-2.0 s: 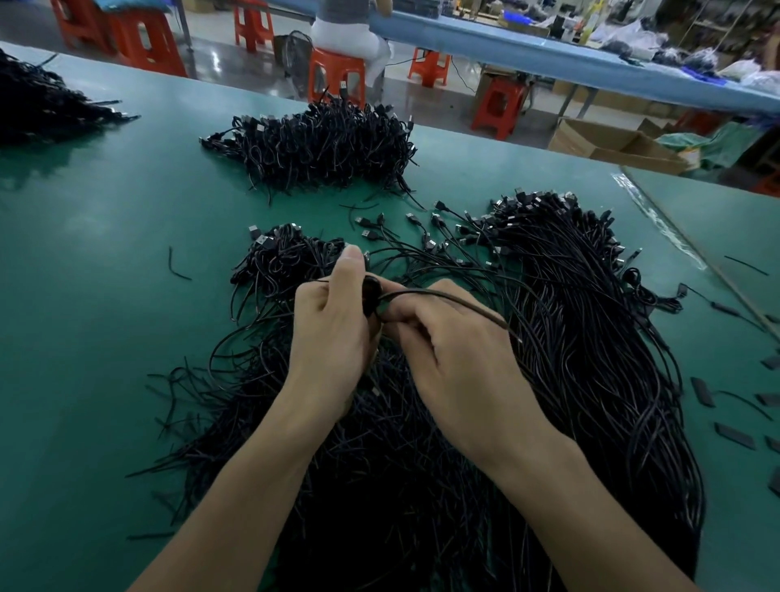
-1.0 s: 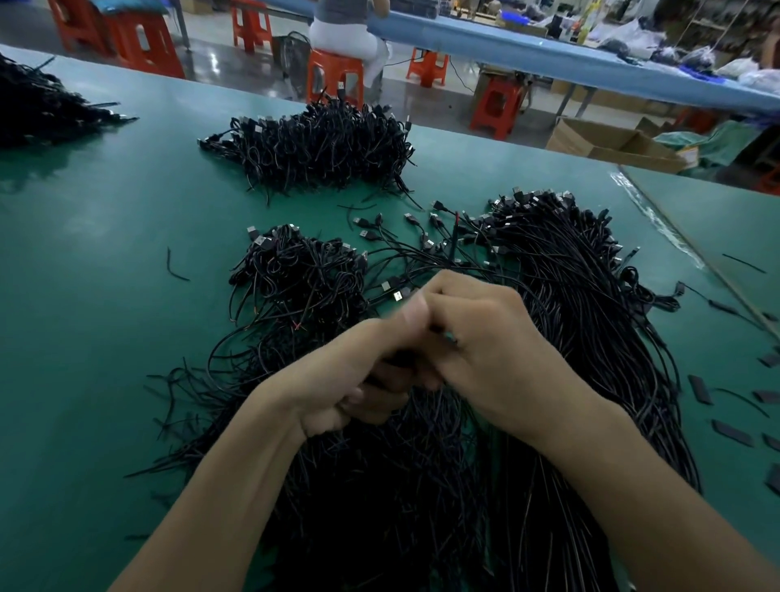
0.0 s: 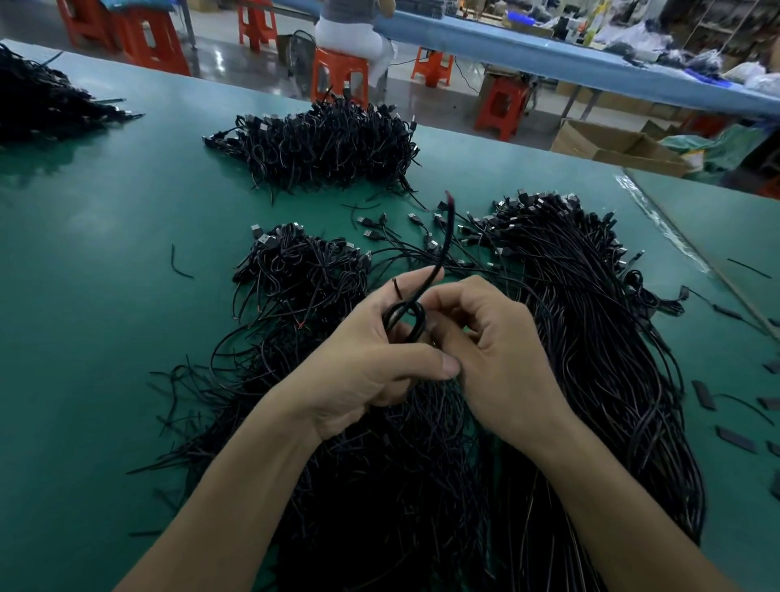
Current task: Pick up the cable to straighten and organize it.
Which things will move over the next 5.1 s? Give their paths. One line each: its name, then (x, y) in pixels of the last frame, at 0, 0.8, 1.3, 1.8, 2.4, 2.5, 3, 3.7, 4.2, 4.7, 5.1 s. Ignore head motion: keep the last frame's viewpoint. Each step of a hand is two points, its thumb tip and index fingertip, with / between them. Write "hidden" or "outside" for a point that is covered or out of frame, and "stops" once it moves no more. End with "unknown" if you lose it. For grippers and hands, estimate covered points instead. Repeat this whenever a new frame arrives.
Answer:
black USB cable: (403, 322) (397, 317) (402, 337) (396, 347) (397, 363) (399, 357) (399, 350) (433, 304) (446, 310) (435, 290) (425, 309)
black twist tie: (399, 290) hidden hidden hidden hidden hidden hidden (446, 297) (445, 303) (444, 310) (435, 312)
left hand: (448, 377)/(456, 277) (429, 295)/(419, 344) (420, 273)/(445, 355) (409, 301)/(416, 350) (416, 302)/(407, 352) (417, 302)/(414, 351) (408, 295)/(398, 340) (433, 312)/(451, 296) (428, 298)/(447, 286) (452, 324)/(444, 311) (420, 303)/(411, 277)
right hand: (424, 314)/(414, 311) (421, 331)/(415, 336) (421, 334)/(412, 329) (420, 343)/(407, 343) (422, 338)/(415, 353) (416, 342)/(410, 357) (421, 319)/(413, 333) (452, 297)/(447, 300) (454, 290)/(446, 307) (448, 303)/(445, 308) (435, 309)/(425, 327)

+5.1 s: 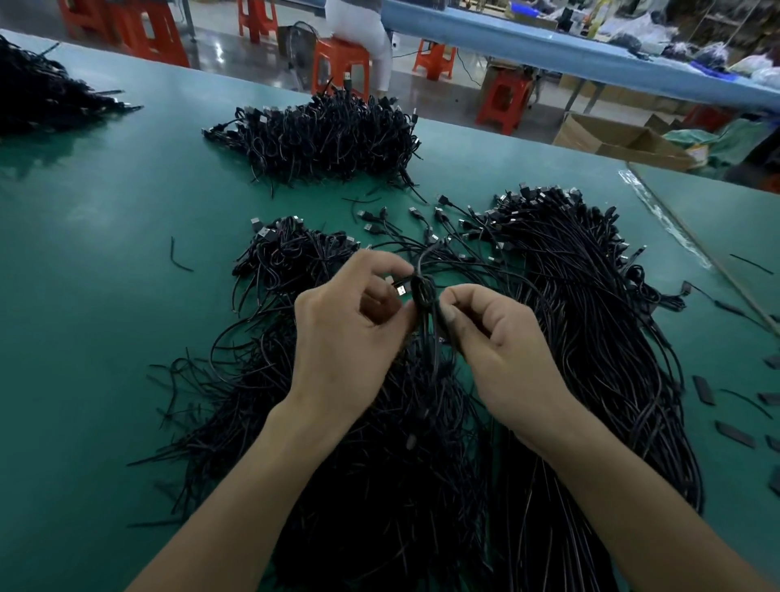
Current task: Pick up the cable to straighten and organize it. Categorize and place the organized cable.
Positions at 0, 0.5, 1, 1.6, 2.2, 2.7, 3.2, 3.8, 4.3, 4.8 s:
black USB cable: (425, 303) (434, 308) (430, 285) (433, 290) (440, 308) (439, 308) (438, 293) (443, 291) (453, 318) (398, 271)
black twist tie: (435, 305) (445, 298) hidden hidden (448, 309) (448, 298) (447, 287) (454, 291) hidden hidden
left hand: (420, 296)/(411, 270) (447, 302)/(440, 266) (424, 304)/(452, 300) (446, 312)/(455, 289) (456, 314)/(434, 255) (458, 311)/(437, 300) (451, 299)/(425, 268) (448, 296)/(440, 266) (430, 315)/(459, 284) (393, 288)/(399, 275)
right hand: (435, 303)/(425, 321) (449, 295)/(438, 295) (445, 292)/(442, 315) (453, 297)/(445, 308) (446, 304)/(440, 326) (451, 294)/(441, 305) (450, 282)/(442, 306) (453, 287)/(447, 304) (458, 310)/(435, 326) (461, 323)/(458, 323)

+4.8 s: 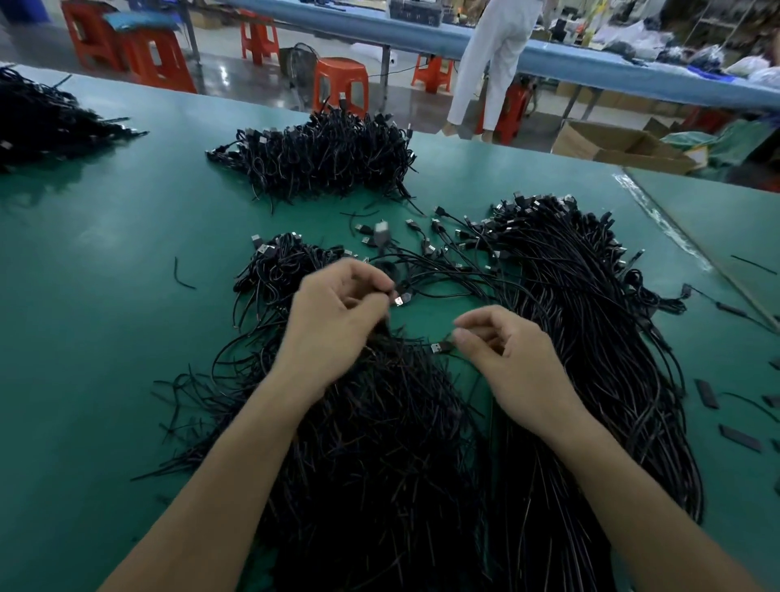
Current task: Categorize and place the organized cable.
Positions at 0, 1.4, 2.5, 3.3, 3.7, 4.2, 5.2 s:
black USB cable: (385, 283) (305, 258) stops
black USB cable: hidden (482, 252) (427, 276) (431, 335) (386, 329) (416, 341) (399, 376)
left hand: (385, 299)/(390, 287) (417, 282)/(388, 287) (424, 275)/(410, 380) (441, 296)/(443, 386) (365, 245)/(432, 254) (440, 292)/(427, 379) (442, 318)/(394, 385)
right hand: (454, 332)/(451, 331) (567, 233)/(562, 285) (471, 260)/(446, 275) (443, 301)/(450, 316) (404, 356)/(415, 400) (450, 287)/(450, 298) (431, 355)/(443, 351)

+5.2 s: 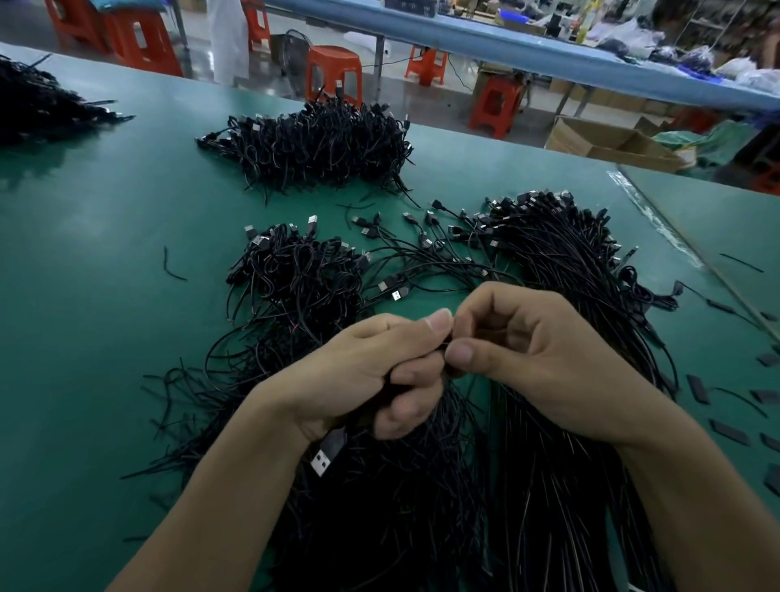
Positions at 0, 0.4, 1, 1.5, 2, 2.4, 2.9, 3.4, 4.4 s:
black USB cable: (408, 372) (424, 356) (423, 330) (369, 305) (352, 290) (363, 288) (373, 299) (388, 301) (393, 304)
black twist tie: hidden hidden hidden hidden hidden (435, 425) (462, 294) (419, 285) (397, 321)
left hand: (452, 312)/(404, 381) (417, 309)/(425, 356) (428, 277)/(418, 355) (362, 251)/(395, 320) (339, 260)/(358, 312) (347, 257)/(358, 311) (358, 255)/(361, 325) (367, 245)/(375, 333) (370, 249)/(413, 317)
right hand: (442, 350)/(453, 346) (422, 335)/(436, 341) (427, 303)/(436, 303) (413, 378)/(442, 383) (409, 411)/(433, 428) (423, 419)/(431, 423) (473, 301)/(480, 289) (424, 280)/(433, 274) (408, 325)/(396, 323)

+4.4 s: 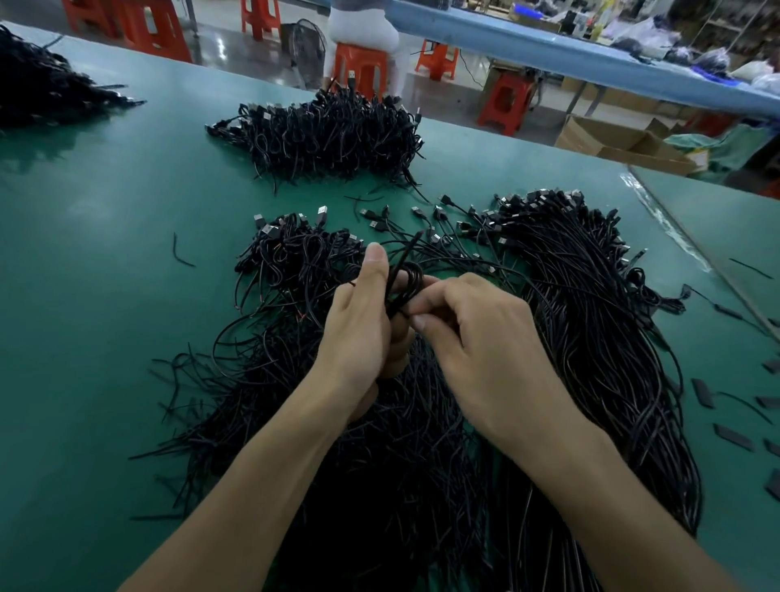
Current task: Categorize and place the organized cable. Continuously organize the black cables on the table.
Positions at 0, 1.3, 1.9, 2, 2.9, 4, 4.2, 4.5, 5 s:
black USB cable: (402, 295) (417, 365) (428, 326) (442, 293) (432, 305) (452, 275) (438, 278) (455, 299) (463, 298)
black twist tie: (406, 312) hidden (435, 296) (445, 287) (441, 290) (456, 290) (450, 292) (458, 294) (470, 310)
left hand: (380, 239)/(422, 308) (455, 406)/(431, 390) (438, 301)/(443, 311) (443, 291)/(449, 294) (457, 310)/(434, 270) (466, 311)/(430, 292) (455, 307)/(444, 289) (418, 280)/(447, 278) (460, 316)/(467, 280)
right hand: (416, 318)/(404, 315) (430, 361)/(415, 363) (440, 300)/(439, 291) (448, 285)/(460, 280) (444, 288)/(484, 290) (464, 284)/(506, 290) (457, 292)/(499, 300) (455, 297)/(490, 310) (456, 319)/(499, 318)

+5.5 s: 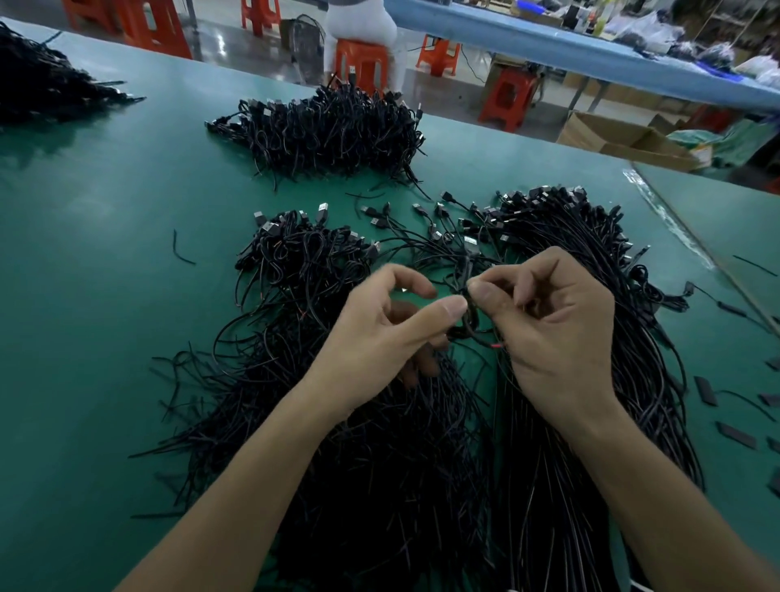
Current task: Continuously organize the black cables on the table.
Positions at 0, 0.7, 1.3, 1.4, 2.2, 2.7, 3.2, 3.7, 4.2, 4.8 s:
black USB cable: (468, 303) (461, 301) (304, 242) (295, 242) stops
black USB cable: hidden hidden hidden (506, 336) (403, 255) (436, 249) (424, 285) (404, 338) (425, 316) (408, 319)
left hand: (462, 303)/(438, 297) (443, 316)/(450, 295) (338, 256)/(311, 231) (352, 248)/(333, 233) (334, 165)/(336, 211) (429, 263)/(399, 296) (412, 246)/(375, 309) (383, 205)/(429, 257) (442, 264)/(431, 350) (394, 236)/(446, 235)
right hand: (472, 283)/(518, 301) (473, 321)/(475, 302) (515, 352)/(523, 363) (506, 338)/(508, 352) (461, 275)/(491, 325) (427, 294)/(447, 235) (447, 278)/(437, 304) (404, 334)/(412, 373) (439, 283)/(437, 297) (431, 343)/(463, 386)

